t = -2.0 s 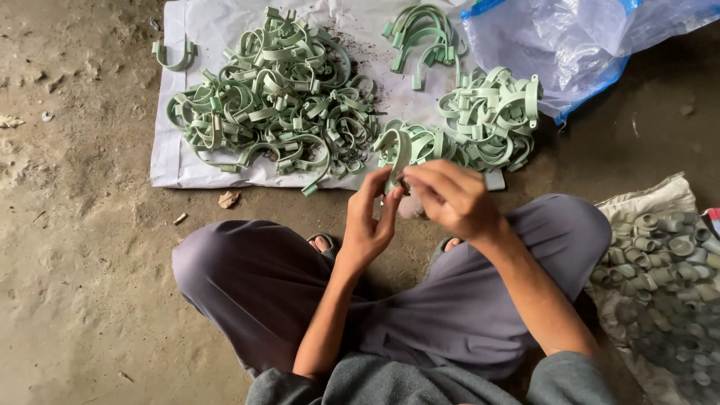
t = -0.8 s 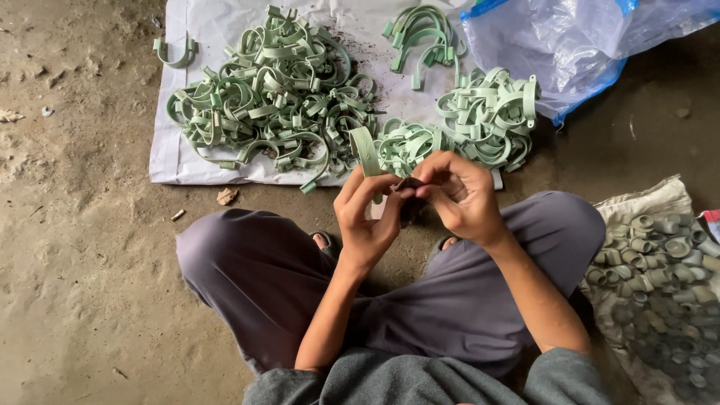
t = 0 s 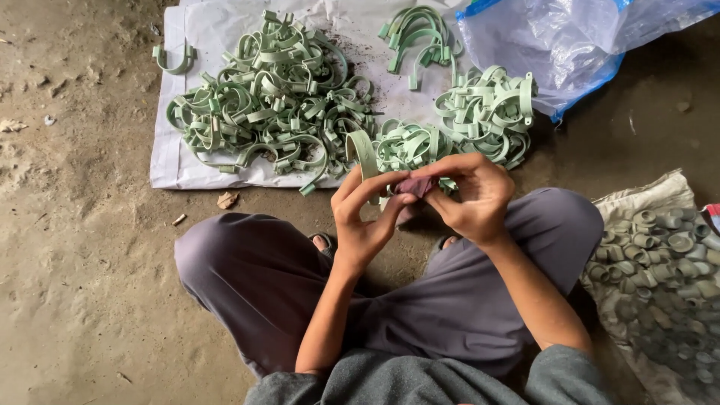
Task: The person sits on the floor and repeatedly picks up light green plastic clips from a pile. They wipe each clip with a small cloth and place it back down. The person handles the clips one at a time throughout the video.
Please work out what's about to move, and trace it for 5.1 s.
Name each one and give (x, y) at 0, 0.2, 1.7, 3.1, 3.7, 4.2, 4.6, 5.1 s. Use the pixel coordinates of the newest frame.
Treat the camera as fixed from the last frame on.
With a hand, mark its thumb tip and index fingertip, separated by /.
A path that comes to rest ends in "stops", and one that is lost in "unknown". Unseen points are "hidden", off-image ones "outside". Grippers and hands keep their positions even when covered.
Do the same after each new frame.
light green plastic clip: (362, 149) (361, 149) (389, 149) (395, 150) (399, 162) (401, 158) (392, 162) (395, 160)
pinkish-purple cloth: (414, 191) (413, 194) (405, 192) (404, 205) (408, 206) (408, 205) (403, 206) (399, 207)
left hand: (415, 192)/(404, 174) (415, 192)/(405, 179) (396, 180)/(390, 160) (397, 185)/(395, 167) (402, 194)/(401, 174) (397, 195)/(399, 178) (390, 184)/(401, 183) (377, 192)/(394, 181)
right hand: (413, 179)/(422, 175) (416, 182)/(424, 178) (399, 167)/(398, 161) (407, 169)/(394, 168) (412, 162)/(402, 159) (406, 166)/(404, 159) (394, 178)/(394, 175) (397, 177)/(390, 182)

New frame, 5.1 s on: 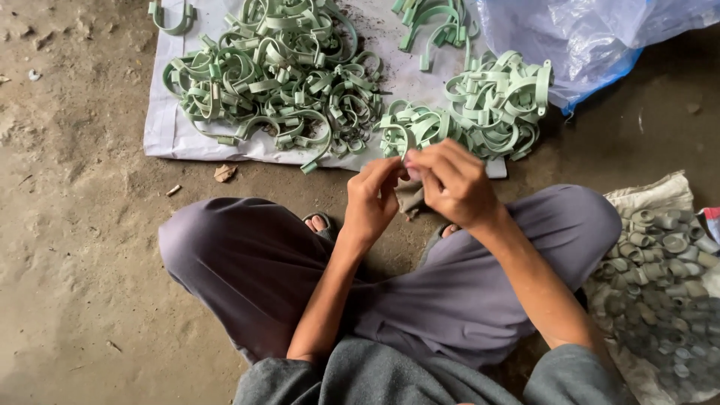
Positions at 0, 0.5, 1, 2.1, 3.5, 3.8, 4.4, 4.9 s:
light green plastic clip: (409, 139) (411, 141) (428, 161) (413, 147) (426, 155) (410, 173) (436, 185) (435, 197)
pinkish-purple cloth: (412, 189) (414, 191) (435, 189) (418, 192) (464, 168) (442, 177) (472, 172) (426, 208)
left hand: (387, 172)/(407, 161) (394, 170)/(406, 173) (400, 181)/(422, 195) (401, 175)/(407, 173) (424, 181)/(420, 179) (425, 184)/(422, 183) (426, 192)/(431, 189) (433, 202)/(432, 194)
right hand: (412, 157)/(405, 162) (414, 163)/(407, 168) (440, 150)/(434, 157) (416, 163)/(410, 167) (491, 123)/(489, 126) (441, 151)/(436, 152) (477, 128)/(474, 129) (426, 168)/(426, 165)

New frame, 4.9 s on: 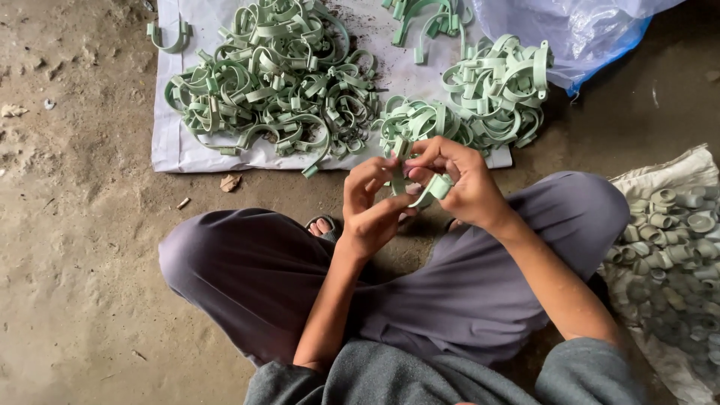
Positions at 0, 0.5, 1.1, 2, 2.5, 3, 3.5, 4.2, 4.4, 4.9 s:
light green plastic clip: (421, 198) (435, 155) (410, 145) (407, 131) (406, 128) (404, 130) (408, 130) (404, 133) (412, 135) (410, 133)
pinkish-purple cloth: (414, 209) (435, 185) (423, 187) (413, 198) (411, 188) (410, 191) (408, 190) (407, 194) (410, 193) (411, 188)
left hand: (416, 204)/(416, 195) (410, 201)/(426, 200) (398, 173)/(412, 191) (405, 177)/(407, 182) (398, 178)/(400, 182) (393, 180)/(397, 184) (400, 181)/(401, 179) (402, 183)/(399, 179) (402, 186)/(401, 183) (400, 184)/(397, 184)
right hand: (411, 168)/(411, 166) (433, 128)/(437, 132) (423, 142)/(425, 139) (403, 161)/(402, 159) (406, 169)/(399, 156) (401, 175)/(398, 163) (405, 171)/(396, 160) (404, 176)/(394, 167) stops

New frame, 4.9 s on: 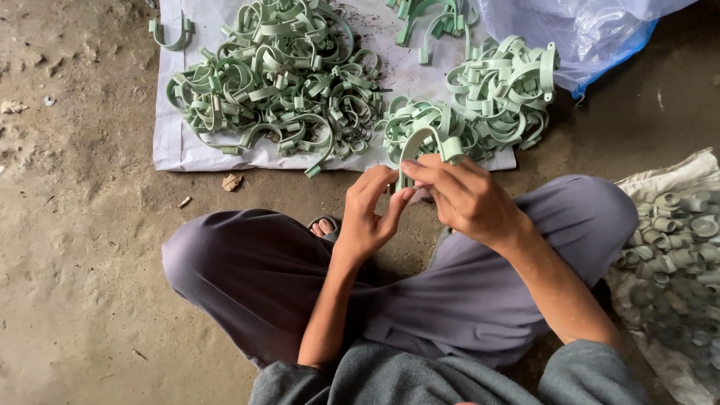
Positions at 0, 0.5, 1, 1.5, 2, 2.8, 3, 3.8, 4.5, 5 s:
light green plastic clip: (420, 135) (419, 135) (413, 136) (406, 156) (400, 162) (398, 141) (394, 141) (384, 189) (404, 170) (396, 161)
pinkish-purple cloth: (421, 191) (417, 193) (417, 197) (418, 196) (412, 199) (430, 169) (424, 172) (416, 190) (433, 170) (420, 194)
left hand: (409, 187)/(406, 187) (407, 189)/(404, 186) (404, 187)/(404, 185) (408, 181)/(404, 197) (401, 176)/(395, 203) (380, 166)/(397, 183) (390, 176)/(402, 196) (381, 166)/(392, 181) (371, 159)/(380, 164) (364, 155)/(371, 144)
right hand: (418, 177)/(404, 170) (413, 181)/(405, 162) (414, 178)/(401, 166) (423, 144)/(414, 138) (411, 158)/(407, 152) (435, 128)/(431, 115) (424, 142)/(419, 122) (411, 182)/(402, 166) (431, 161)/(419, 144) (410, 178)/(404, 165)

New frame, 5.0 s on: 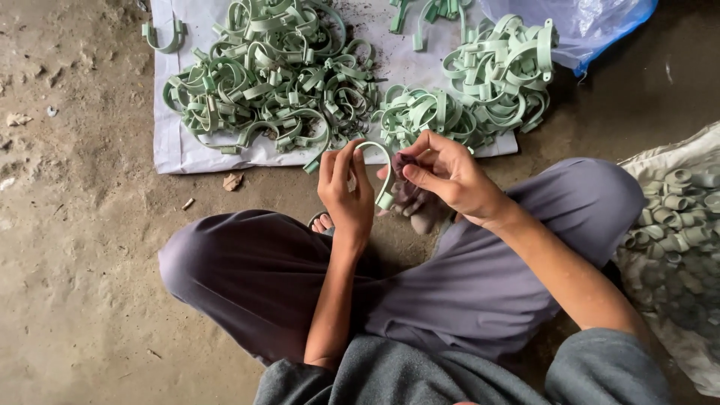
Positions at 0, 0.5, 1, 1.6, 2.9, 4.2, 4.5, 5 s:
light green plastic clip: (386, 154) (407, 122) (398, 120) (391, 117) (353, 152) (365, 154) (374, 155) (411, 155)
pinkish-purple cloth: (411, 187) (428, 167) (416, 170) (409, 180) (394, 189) (393, 192) (409, 187) (443, 158)
left hand: (353, 150)/(359, 137) (403, 173)/(416, 164) (395, 172)/(402, 165) (390, 166)/(395, 159) (372, 163)/(377, 157) (382, 174)/(383, 171) (392, 176)/(396, 172) (408, 183)/(414, 179)
right hand: (399, 170)/(393, 157) (421, 147)/(428, 136) (414, 150)/(417, 139) (423, 140)/(411, 134) (394, 174)/(386, 166) (395, 179)/(387, 182) (412, 154)/(407, 147) (450, 121)/(448, 114)

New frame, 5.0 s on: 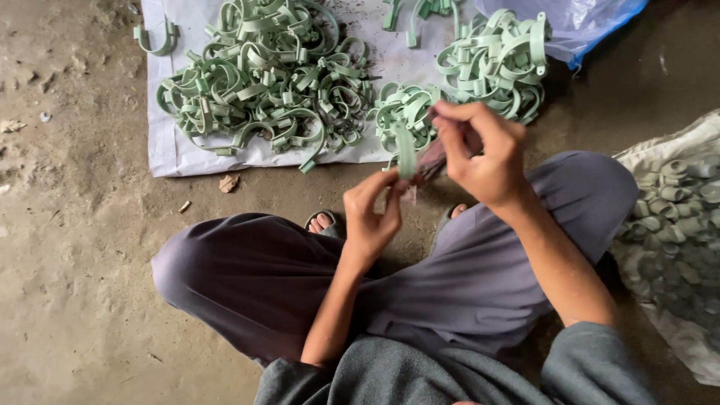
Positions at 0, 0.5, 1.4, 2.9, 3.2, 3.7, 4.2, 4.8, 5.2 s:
light green plastic clip: (405, 151) (427, 121) (422, 110) hidden hidden hidden hidden hidden hidden
pinkish-purple cloth: (436, 153) (528, 133) (522, 137) (500, 119) (503, 120) (508, 128) (450, 155) (412, 176) (403, 175)
larger light green plastic clip: (318, 118) (318, 118) (318, 118) (295, 114) (280, 94) outside (438, 85) (364, 136) (353, 124)
left hand: (403, 179)/(408, 175) (434, 119)/(438, 112) (425, 122)/(421, 110) (305, 147)/(310, 137) (294, 101)/(300, 109) (355, 41)/outside (438, 171)/(423, 110) (386, 169)/(394, 141) (389, 169)/(388, 138)
right hand: (443, 116)/(440, 109) (622, 64)/(625, 57) (590, 72)/(600, 64) (570, 59)/(579, 47) (570, 59)/(581, 54) (569, 68)/(578, 58) (445, 124)/(453, 111) (403, 138)/(403, 133) (391, 148)/(388, 144)

